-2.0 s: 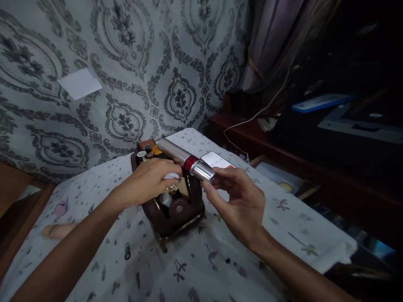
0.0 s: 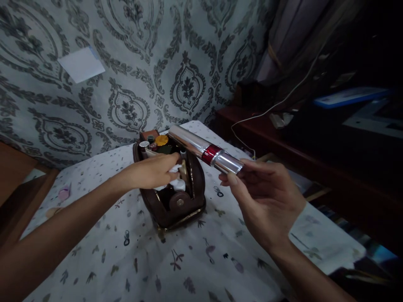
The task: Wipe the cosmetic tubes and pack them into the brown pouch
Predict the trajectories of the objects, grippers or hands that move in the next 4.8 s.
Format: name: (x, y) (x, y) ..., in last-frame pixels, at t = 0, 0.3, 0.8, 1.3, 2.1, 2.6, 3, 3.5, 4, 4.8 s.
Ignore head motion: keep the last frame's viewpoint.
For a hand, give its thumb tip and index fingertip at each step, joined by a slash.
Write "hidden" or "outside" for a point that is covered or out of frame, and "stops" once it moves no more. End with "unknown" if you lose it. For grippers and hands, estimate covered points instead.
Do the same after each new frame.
silver tube with red band: (206, 151) (206, 151) (204, 152) (205, 153) (203, 156) (212, 170) (188, 197) (166, 190) (161, 183) (166, 190)
white wipe: (178, 178) (179, 179) (173, 181) (172, 186) (169, 186) (114, 169) (121, 156) hidden hidden hidden
left hand: (178, 174)/(178, 170) (177, 170)/(175, 170) (183, 170)/(185, 172) (185, 168)/(189, 170) (180, 167)/(183, 168) (130, 147)/(130, 145) (140, 152)/(141, 152) (149, 150)/(155, 148) (147, 151)/(151, 149) (161, 193)/(170, 183)
right hand: (224, 173)/(238, 164) (225, 174)/(239, 165) (221, 177)/(235, 167) (224, 179)/(237, 170) (221, 180)/(235, 170) (240, 201)/(259, 188) (220, 232)/(226, 217) (185, 219)/(186, 213) (175, 207)/(174, 202) (174, 207)/(179, 196)

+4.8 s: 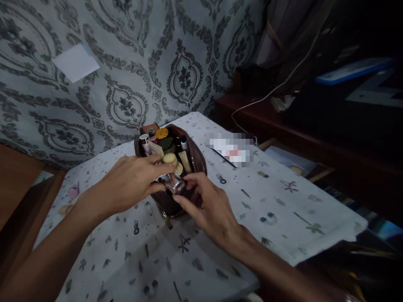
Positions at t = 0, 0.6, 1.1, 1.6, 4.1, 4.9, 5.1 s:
silver tube with red band: (170, 179) (170, 181) (170, 181) (176, 179) hidden (153, 156) (155, 159)
jar with dark green lid: (166, 145) (166, 145) (166, 145) (166, 145) (179, 149) (182, 159) (182, 161)
right hand: (178, 194)/(182, 183) (180, 193)/(174, 180) (179, 184)/(166, 166) (179, 191)/(170, 167) (180, 157)/(168, 146) (184, 167)/(177, 158) (184, 170)/(179, 162)

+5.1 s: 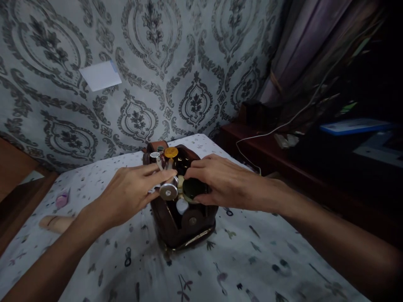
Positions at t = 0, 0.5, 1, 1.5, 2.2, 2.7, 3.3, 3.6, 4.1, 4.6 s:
silver tube with red band: (167, 182) (170, 177) (171, 181) (169, 180) (152, 166) (161, 171) (164, 174) (163, 173) (156, 171) (158, 172)
white wipe: hidden hidden hidden hidden (123, 187) (136, 190) (140, 197) (140, 202) (133, 196) (136, 198)
jar with dark green lid: (193, 188) (193, 189) (194, 189) (193, 189) (167, 186) hidden hidden hidden hidden hidden
left hand: (158, 184)/(173, 172) (146, 197)/(173, 187) (168, 206)/(180, 197) (171, 205)/(171, 192) (140, 173)/(141, 163) (150, 180)/(153, 169) (155, 188)/(159, 172) (155, 191)/(157, 173) (149, 186)/(150, 169) (154, 188)/(153, 171)
right hand: (195, 198)/(190, 189) (196, 198)/(192, 189) (196, 198)/(189, 188) (194, 197)/(184, 183) (171, 190)/(170, 180) (169, 207)/(160, 199) (173, 200)/(169, 203) (188, 194)/(174, 188) (170, 199)/(169, 191) (169, 204)/(162, 205)

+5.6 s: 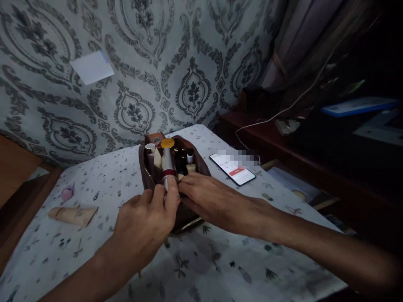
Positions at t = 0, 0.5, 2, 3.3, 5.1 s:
silver tube with red band: (168, 169) (168, 171) (154, 186) stops
beige cosmetic tube: (73, 216) (73, 216) (73, 216) (86, 231) (98, 241)
left hand: (170, 196)/(171, 178) (162, 199)/(167, 186) (139, 189)/(144, 174) (61, 223)/(77, 212) (93, 239)/(108, 223)
right hand: (182, 197)/(176, 200) (186, 199)/(179, 195) (149, 152)/(142, 149) (94, 249)/(99, 224) (92, 246)/(108, 234)

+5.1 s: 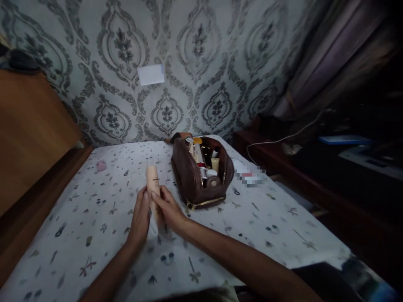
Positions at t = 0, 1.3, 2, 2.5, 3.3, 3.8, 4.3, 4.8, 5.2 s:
white wipe: (152, 225) hidden (201, 201) (187, 188) (194, 188) (198, 188) (201, 185) (202, 184) (204, 184)
beige cosmetic tube: (154, 191) (189, 211) (229, 160) (217, 153) (217, 158) (216, 157) stops
right hand: (151, 192)/(153, 193) (197, 233)/(204, 224) (223, 159)/(223, 165) (217, 153)/(213, 158) (218, 170)/(213, 165) (215, 179)/(214, 157) (223, 187)/(211, 178) (230, 183)/(218, 175) (229, 184)/(219, 178)

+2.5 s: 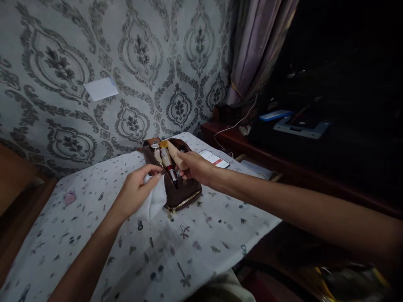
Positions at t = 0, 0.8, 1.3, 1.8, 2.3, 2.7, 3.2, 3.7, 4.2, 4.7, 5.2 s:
white wipe: (154, 197) (163, 194) (167, 193) (169, 189) (171, 188) (174, 187) (174, 188) (174, 189) (149, 182) (158, 187) (154, 177)
beige cosmetic tube: (175, 155) (177, 159) (176, 159) (176, 158) (177, 158) (176, 158) (177, 157) (176, 158) (178, 164) stops
left hand: (161, 174)/(163, 172) (178, 176)/(181, 170) (177, 171)/(183, 168) (177, 167)/(183, 166) (178, 167)/(184, 165) (178, 169)/(180, 164) (182, 169)/(180, 167) (180, 173)/(180, 172) (145, 158)/(142, 152) (155, 158)/(153, 153) (156, 151)/(151, 144)
right hand: (177, 154)/(175, 159) (182, 170)/(176, 167) (182, 179)/(178, 158) (192, 184)/(180, 179) (197, 178)/(186, 174) (196, 179)/(188, 176) (198, 180)/(188, 179) (198, 178)/(189, 176) (194, 156)/(193, 145) (180, 156)/(180, 146) (179, 155)/(179, 143)

